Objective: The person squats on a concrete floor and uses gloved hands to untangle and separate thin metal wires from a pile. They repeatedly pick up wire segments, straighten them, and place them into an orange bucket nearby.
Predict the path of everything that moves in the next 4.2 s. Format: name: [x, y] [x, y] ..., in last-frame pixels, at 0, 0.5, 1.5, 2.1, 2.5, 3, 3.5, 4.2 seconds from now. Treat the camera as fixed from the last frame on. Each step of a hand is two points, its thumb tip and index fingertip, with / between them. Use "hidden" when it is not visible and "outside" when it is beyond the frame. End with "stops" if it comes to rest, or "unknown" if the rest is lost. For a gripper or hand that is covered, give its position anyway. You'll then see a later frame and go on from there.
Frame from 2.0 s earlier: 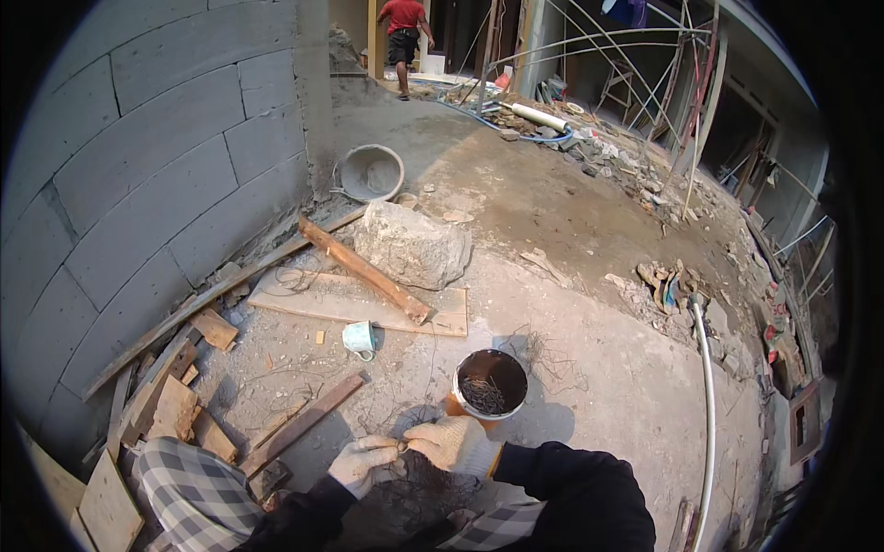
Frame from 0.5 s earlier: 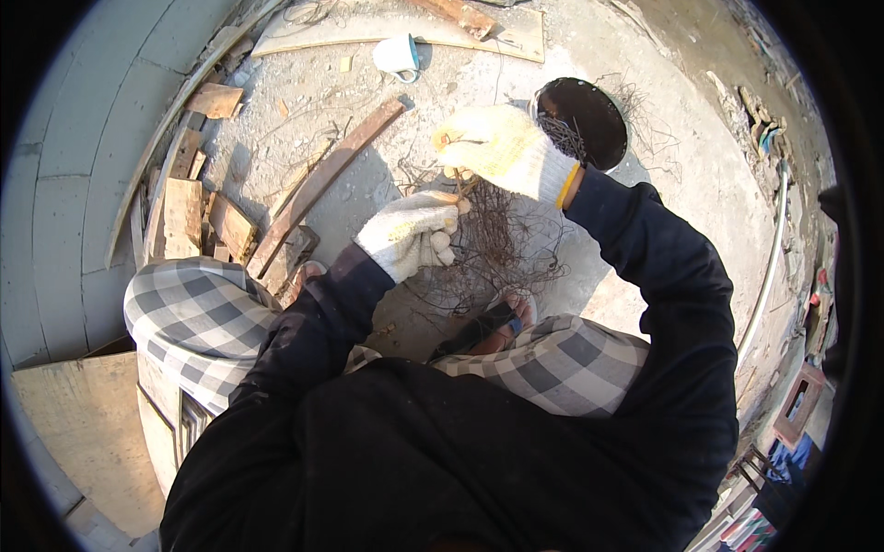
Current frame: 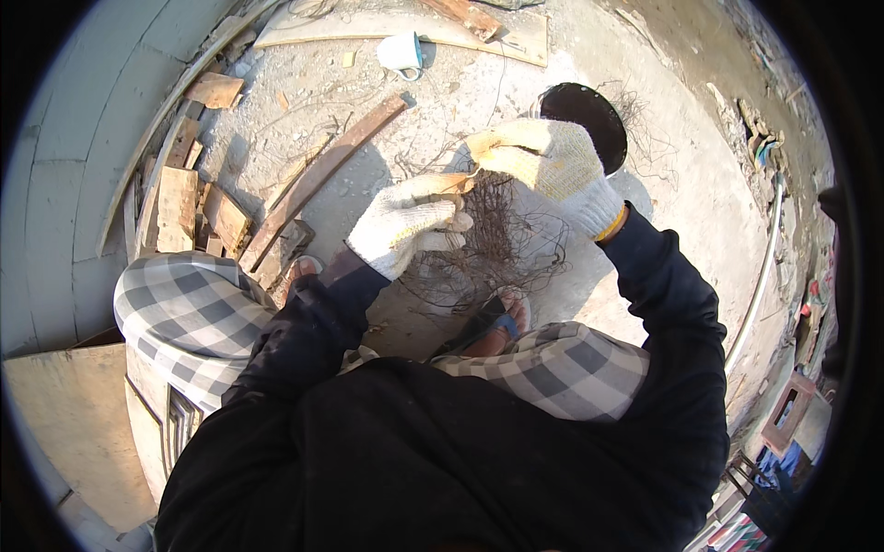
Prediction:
short bent metal piece: [474, 174] [401, 193] [441, 199] [447, 188] [446, 186] [435, 213] [451, 201] [454, 195]
left hand: [444, 205]/[456, 183] [418, 201]/[416, 176] [424, 210]/[430, 203] [423, 193]/[434, 184] [425, 193]/[440, 188] [420, 204]/[425, 193] [433, 208]/[441, 191] [434, 214]/[437, 199]
right hand: [494, 169]/[480, 158] [451, 194]/[432, 179] [475, 223]/[456, 200] [472, 192]/[465, 169] [463, 185]/[458, 170] [450, 212]/[449, 184] [461, 223]/[457, 203] [455, 215]/[457, 203]

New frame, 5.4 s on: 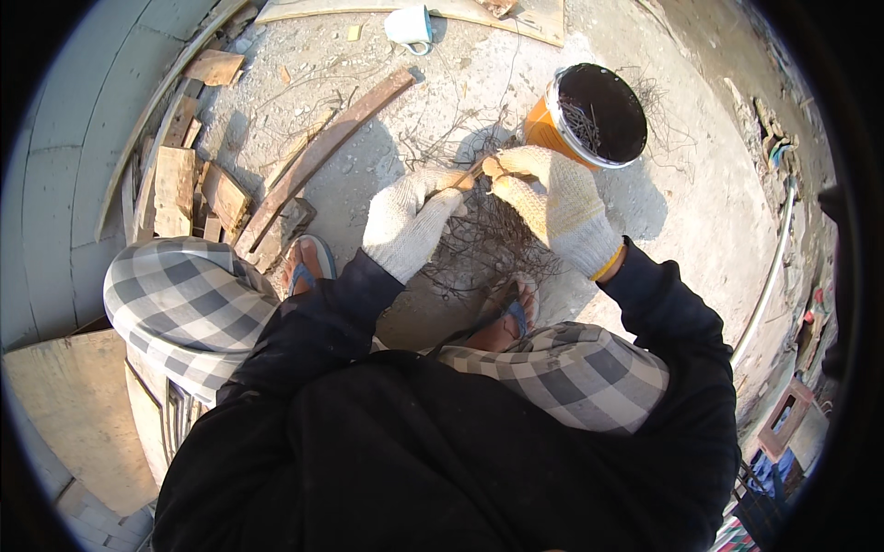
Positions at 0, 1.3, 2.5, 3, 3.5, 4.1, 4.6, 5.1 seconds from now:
short bent metal piece: [471, 172] [467, 190] [480, 172] [486, 179] [493, 185] hidden hidden hidden
left hand: [451, 193]/[458, 181] [439, 199]/[453, 194] [458, 185]/[460, 161] [495, 213]/[474, 173] [490, 219]/[492, 184] [473, 284]/[477, 271] [470, 294]/[475, 284] [414, 170]/[413, 154]
right hand: [499, 186]/[495, 167] [498, 202]/[487, 200] [500, 182]/[493, 173] [509, 196]/[495, 164] [496, 203]/[496, 155] [574, 125]/[568, 107] [525, 170]/[538, 168] [511, 193]/[513, 182]

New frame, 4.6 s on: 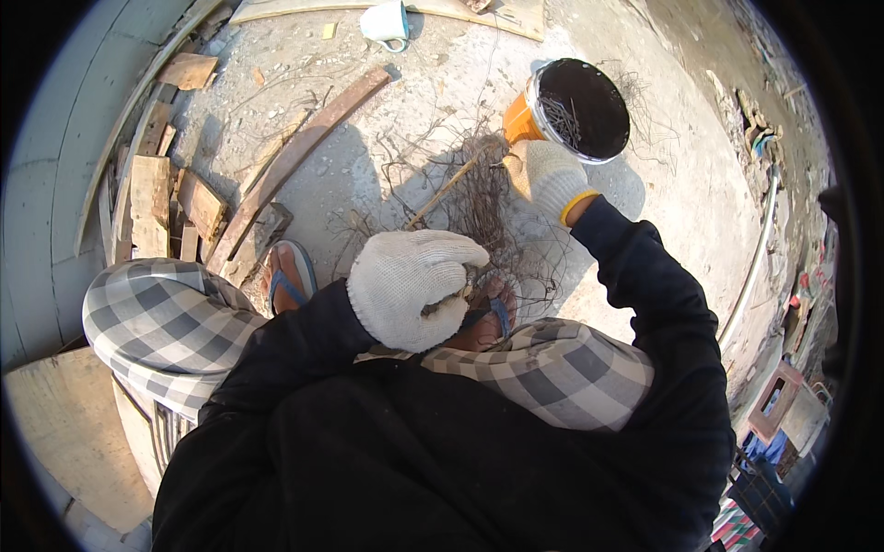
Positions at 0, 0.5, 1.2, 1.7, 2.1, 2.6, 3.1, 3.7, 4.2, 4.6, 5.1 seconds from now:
tangled bundle of rusty wire: [477, 204] [477, 204] [460, 231] [463, 230] [466, 227] [450, 216] [449, 229] [457, 239] [477, 244] [474, 244] [469, 246]
short bent metal piece: hidden [479, 185] [493, 196] [507, 196] [572, 206] hidden hidden hidden hidden hidden hidden
left hand: [450, 299]/[454, 289] [386, 174]/[385, 156] [439, 239]/[443, 224] [438, 237]/[442, 230] [440, 248]/[444, 241] [455, 252]/[427, 238] [445, 262]/[424, 229] [442, 246]/[436, 218] [456, 247]/[459, 235] [442, 247]/[454, 243] [442, 237]/[444, 229]
right hand: [503, 166]/[516, 164] [489, 191]/[491, 179] [496, 207]/[496, 201] [515, 215]/[525, 202] [562, 216]/[556, 200] [481, 239]/[468, 193] [465, 244]/[459, 205] [472, 235]/[465, 222] [492, 211]/[480, 201] [477, 207]/[457, 196] [485, 225]/[475, 208]

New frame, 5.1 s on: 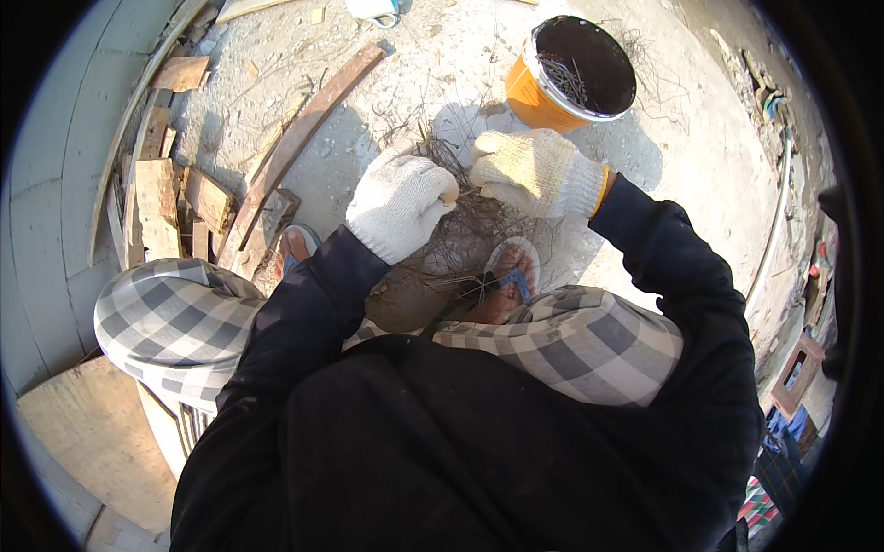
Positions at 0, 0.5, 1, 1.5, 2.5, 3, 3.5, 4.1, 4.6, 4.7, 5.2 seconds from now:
tangled bundle of rusty wire: [470, 214] [470, 208] [470, 208] [470, 208] [470, 208] [470, 208] [437, 192] [427, 146] [396, 146] [400, 156] [443, 180]
thin wood splinter: hidden hidden hidden hidden hidden [391, 206] [391, 206] [387, 172] [391, 179] [402, 179] [429, 205]
short bent metal piece: hidden hidden [469, 160] [464, 156] [509, 179] hidden hidden hidden hidden hidden hidden
left hand: [443, 207]/[444, 199] [468, 169]/[415, 50] [487, 178]/[481, 163] [482, 185]/[479, 171] [464, 194]/[459, 188] [481, 237]/[489, 215] [325, 108]/[337, 102] [370, 96]/[374, 105] [332, 110]/[339, 107] [342, 117]/[349, 113] [390, 130]/[400, 124]
right hand: [487, 191]/[475, 175] [524, 147]/[507, 140] [506, 148]/[495, 137] [492, 171]/[485, 151] [513, 179]/[516, 170] [554, 93]/[547, 68] [469, 183]/[465, 140] [496, 63]/[489, 6] [470, 171]/[438, 144] [477, 167]/[451, 145] [450, 124]/[450, 97]

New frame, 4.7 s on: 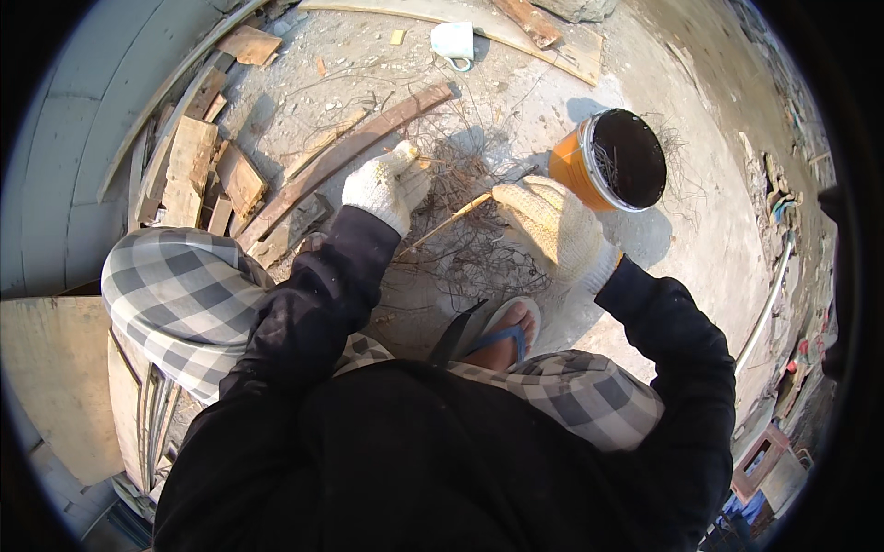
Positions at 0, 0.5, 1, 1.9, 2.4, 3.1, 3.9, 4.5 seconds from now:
tangled bundle of rusty wire: [453, 200] [495, 236] [494, 209] [477, 212] [483, 213] [485, 242] [488, 241] [492, 243]
thin wood splinter: [449, 222] [474, 254] [498, 264] [479, 268] [486, 276] [478, 273] stops
short rusty metal piece: hidden [486, 186] hidden hidden hidden [474, 202] [469, 207] [492, 215]
left hand: [402, 145]/[408, 143] [448, 173]/[456, 169] [481, 252]/[484, 259] [468, 252]/[478, 241] [476, 249]/[486, 253] [462, 213]/[462, 219] [463, 220]/[464, 217] [474, 245]/[475, 230]
right hand: [514, 228]/[497, 202] [506, 184]/[509, 160] [531, 167]/[539, 164] [511, 227]/[508, 213] [505, 232]/[495, 198] [495, 220]/[500, 213] [503, 224]/[513, 218] [508, 223]/[501, 204]

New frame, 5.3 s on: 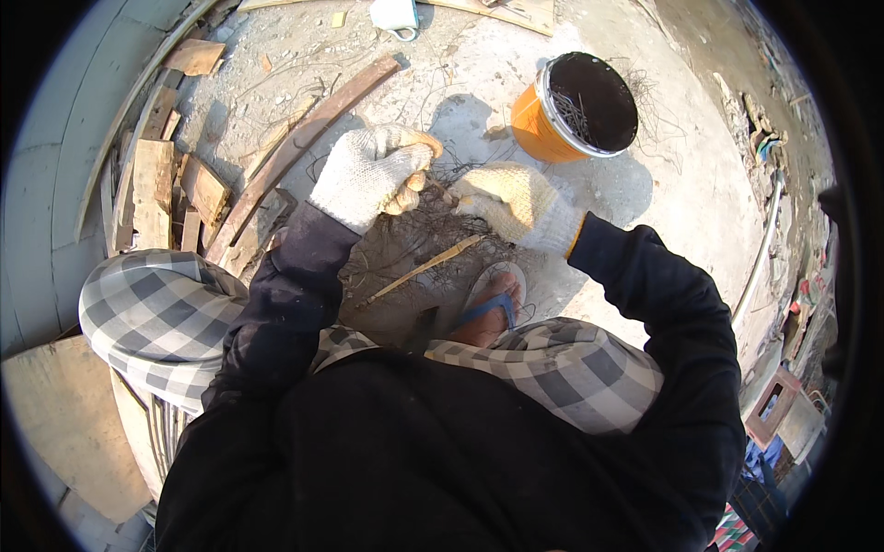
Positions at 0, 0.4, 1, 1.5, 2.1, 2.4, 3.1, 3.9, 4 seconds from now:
tangled bundle of rusty wire: [435, 224] [457, 213] [459, 213] [449, 209] [445, 209] [434, 225] [473, 213] [494, 207] [500, 217]
short rusty metal piece: [445, 190] [466, 172] [460, 172] [450, 174] [441, 174] [447, 170] [461, 160] [471, 155] [472, 159]
left hand: [424, 153]/[437, 157] [435, 181]/[437, 179] [435, 183]/[441, 201] [423, 177]/[430, 190] [415, 175]/[427, 189] [426, 191]/[422, 191] [455, 174]/[440, 159] [481, 210]/[470, 176] [495, 226]/[494, 182]
right hand: [462, 212]/[454, 196] [486, 172]/[482, 164] [479, 184]/[474, 169] [474, 177]/[465, 168] [460, 182]/[448, 172] [465, 214]/[453, 204] [487, 166]/[480, 151] [488, 156]/[481, 126] [505, 161]/[508, 124]

